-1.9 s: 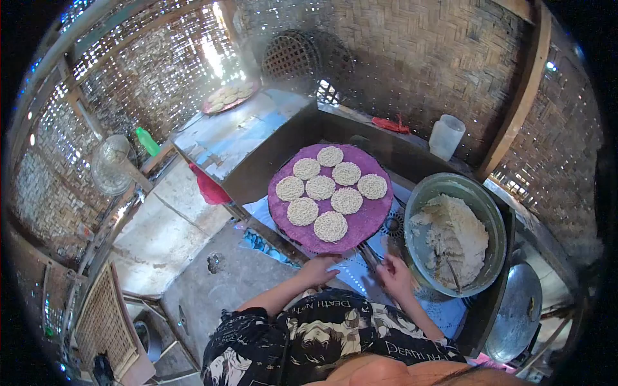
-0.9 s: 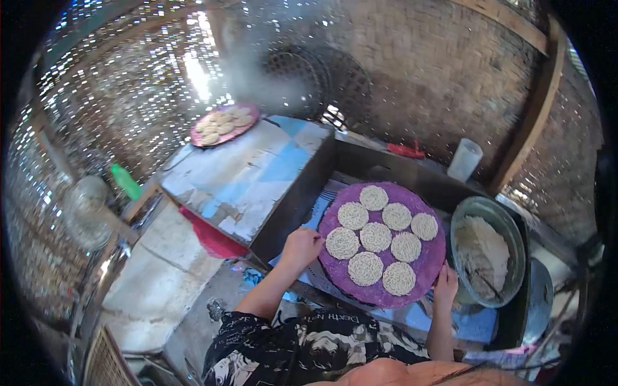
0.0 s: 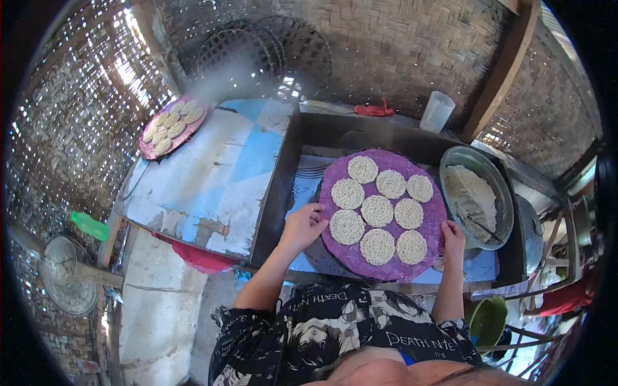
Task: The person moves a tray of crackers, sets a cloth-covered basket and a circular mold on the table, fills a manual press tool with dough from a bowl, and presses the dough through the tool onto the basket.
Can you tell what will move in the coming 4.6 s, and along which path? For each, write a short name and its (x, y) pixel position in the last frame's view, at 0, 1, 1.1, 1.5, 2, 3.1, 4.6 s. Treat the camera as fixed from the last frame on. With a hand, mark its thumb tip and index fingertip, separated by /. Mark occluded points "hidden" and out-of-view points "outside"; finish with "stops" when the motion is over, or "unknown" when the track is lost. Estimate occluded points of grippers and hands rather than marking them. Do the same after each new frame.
purple tray of round crackers: (383, 214) (362, 193) (336, 177) (258, 134) (259, 113) stops
left hand: (326, 223)/(321, 208) (278, 196)/(276, 178) (239, 190)/(240, 176) (223, 213)/(213, 204) (223, 213)/(214, 202) (224, 212)/(216, 202) (248, 201)/(235, 195)
right hand: (444, 224)/(443, 222) (444, 213)/(439, 196) (424, 192)/(418, 178) (311, 131)/(312, 121) (303, 101)/(302, 98) (339, 92)/(327, 98) (407, 283)/(405, 283)

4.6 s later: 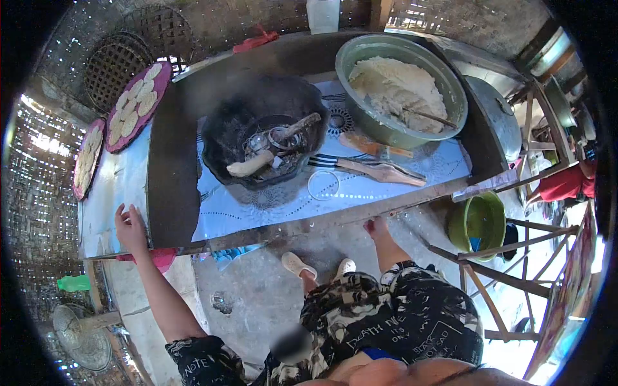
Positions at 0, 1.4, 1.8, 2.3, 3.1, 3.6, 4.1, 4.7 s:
round woven bamboo basket tray: hidden (380, 272) (366, 274) (376, 273) (380, 221) (259, 155) (251, 173) (260, 159)
left hand: (132, 205)/(123, 204) (234, 337)/(229, 332) (240, 349)/(238, 346) (246, 338)/(242, 335) (238, 340)/(234, 336) (245, 339)/(240, 335) (254, 346)/(250, 340) (157, 271)/(147, 274)
right hand: (373, 212)/(370, 213) (416, 300)/(420, 296) (415, 299)/(416, 294) (425, 295)/(424, 291) (441, 265)/(444, 256) (335, 189)/(335, 178) (341, 212)/(339, 192) (303, 257)/(298, 265)

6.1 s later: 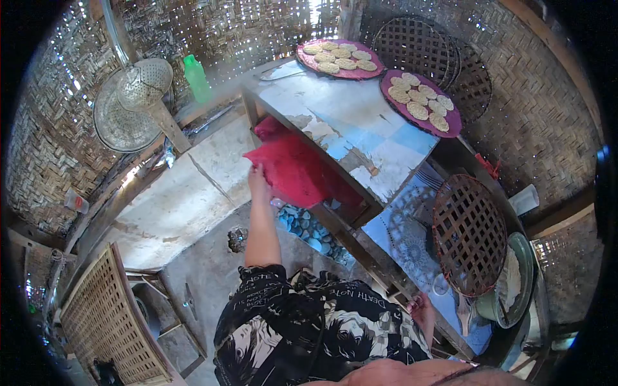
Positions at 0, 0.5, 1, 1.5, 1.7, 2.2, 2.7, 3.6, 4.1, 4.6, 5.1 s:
round red-pink cloth: (295, 170) (290, 185) (455, 237) (469, 229) (472, 230) (483, 241) (481, 237) (492, 230) (479, 232) (475, 226) (475, 226)
white ring mold: (441, 284) (441, 284) (441, 284) (441, 284) (441, 284) (441, 284) (441, 284) (441, 284) (441, 284) (438, 285) (496, 277)
left hand: (261, 164)/(259, 157) (252, 159)/(248, 155) (431, 217)/(434, 200) (392, 215)/(391, 206) (405, 224)/(404, 215) (462, 261)/(463, 242) (457, 264)/(461, 246) (462, 226)/(462, 209) (461, 236)/(463, 222) (458, 237)/(457, 227) (456, 238)/(460, 228)
right hand: (428, 293)/(420, 295) (407, 290)/(411, 280) (475, 240)/(483, 227) (488, 258)/(495, 252) (492, 257)/(501, 252) (484, 261)/(499, 251) (494, 261)/(504, 256) (478, 265)/(482, 251) (498, 288)/(497, 289) (432, 294)/(434, 290) (491, 290)/(492, 289)

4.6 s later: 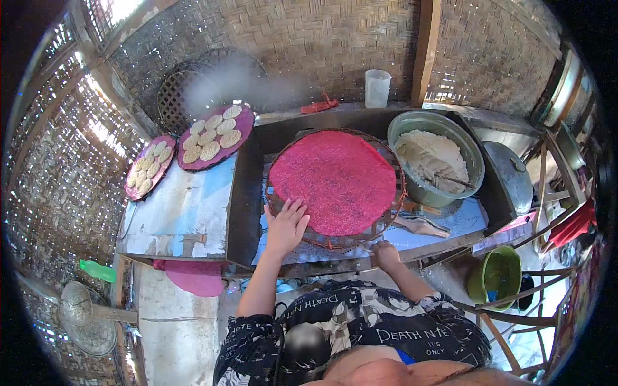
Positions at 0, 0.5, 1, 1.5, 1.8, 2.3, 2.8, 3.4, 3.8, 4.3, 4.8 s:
white ring mold: (373, 242) (392, 201) (336, 211) stops
dark wooden press handle with metal barrel: (417, 227) (417, 227) (417, 227) (414, 227) (418, 233) (454, 163) (463, 158) (425, 120) (407, 136) (396, 160) (401, 162)
light wooden press handle with white plunger: (423, 225) (423, 225) (423, 225) (419, 225) (424, 231) (461, 156) (469, 155) (461, 122) (445, 144) (434, 168) (434, 169)
wooden dough spatula: (454, 180) (454, 180) (454, 180) (454, 180) (454, 180) (454, 180) (454, 180) (454, 180) (453, 173) (475, 172) (473, 179)
left hand: (306, 218)/(303, 208) (302, 222)/(303, 207) (284, 214)/(287, 199) (298, 217)/(300, 200) (396, 227)/(394, 216) (463, 164)/(460, 158) (454, 162)/(454, 156) (457, 117)/(450, 103) (443, 134)/(435, 121) (430, 154)/(425, 145) (432, 157)/(427, 147)
right hand: (375, 255)/(374, 249) (395, 222)/(394, 220) (359, 220)/(353, 214) (425, 236)/(436, 218) (437, 247)/(441, 238) (477, 187)/(465, 181) (489, 148)/(493, 132) (471, 133)/(468, 127) (458, 180)/(457, 178) (476, 177)/(475, 176) (472, 184)/(471, 183)

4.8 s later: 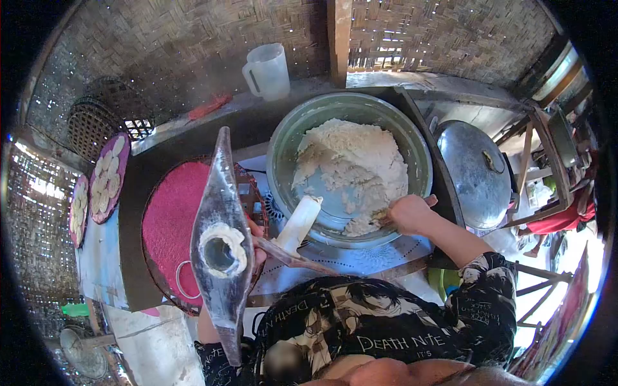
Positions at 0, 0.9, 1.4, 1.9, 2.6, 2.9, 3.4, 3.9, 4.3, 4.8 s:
dark wooden press handle with metal barrel: (222, 251) (305, 235) (279, 196) (305, 212) (300, 203) (276, 204) (304, 207) (287, 191) (312, 207) (312, 163)
light wooden press handle with white plunger: (285, 253) (290, 291) (305, 247) (317, 266) (309, 259) (299, 258) (299, 257) (300, 240) (302, 262) (329, 216)
wooden dough spatula: (406, 210) (414, 151) (436, 145) (398, 154) (390, 149) (390, 142) (390, 150) (397, 148) (385, 147) (371, 156)
left hand: (264, 250)/(249, 236) (318, 228)/(313, 195) (295, 189)/(286, 165) (318, 199)/(309, 175) (308, 199)/(299, 181) (303, 199)/(304, 172) (308, 198)/(301, 186) (296, 186)/(299, 170) (313, 196)/(305, 181) (306, 148)/(303, 135)
right hand: (400, 222)/(401, 217) (440, 187)/(427, 165) (466, 200)/(479, 181) (396, 208)/(386, 198) (386, 200)/(382, 187) (409, 172)/(413, 155) (375, 197)/(374, 181) (425, 189)/(427, 168) (368, 206)/(371, 191) (376, 188)/(387, 181)

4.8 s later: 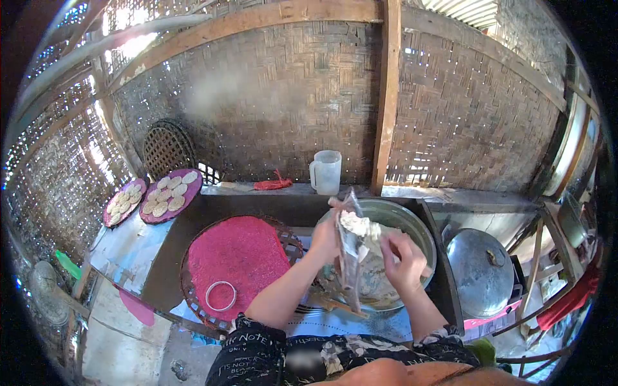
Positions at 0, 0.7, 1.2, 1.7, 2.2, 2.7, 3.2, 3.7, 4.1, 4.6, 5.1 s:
dark wooden press handle with metal barrel: (349, 234) (330, 224) (283, 219) (250, 297) (216, 298) (190, 284) (187, 288) (199, 286) (188, 278) (201, 285) (198, 284)
light wooden press handle with white plunger: (351, 272) (346, 264) (332, 267) (327, 280) (215, 293) (211, 266) (194, 259) (204, 264) (193, 262) (204, 269) (204, 274)
wooden dough spatula: (388, 243) (391, 246) (414, 261) (401, 281) (401, 281) (401, 281) (401, 281) (401, 281) (401, 281) (401, 281) hidden
left hand: (346, 226)/(345, 219) (331, 212)/(340, 211) (310, 233)/(308, 221) (271, 307)/(262, 257) (232, 318)/(226, 296) (203, 296)/(199, 275) (151, 261)/(153, 219) (157, 250)/(164, 246) (145, 243)/(152, 242) (162, 248)/(169, 252) (158, 249)/(168, 256)
right hand: (385, 243)/(392, 240) (397, 252)/(401, 247) (408, 263)/(416, 257) (350, 265)/(305, 266) (231, 340)/(213, 291) (223, 293)/(230, 286) (229, 264)/(232, 297) (227, 265)/(240, 290) (216, 268)/(226, 283) (221, 276)/(235, 285) (224, 285)/(237, 287)

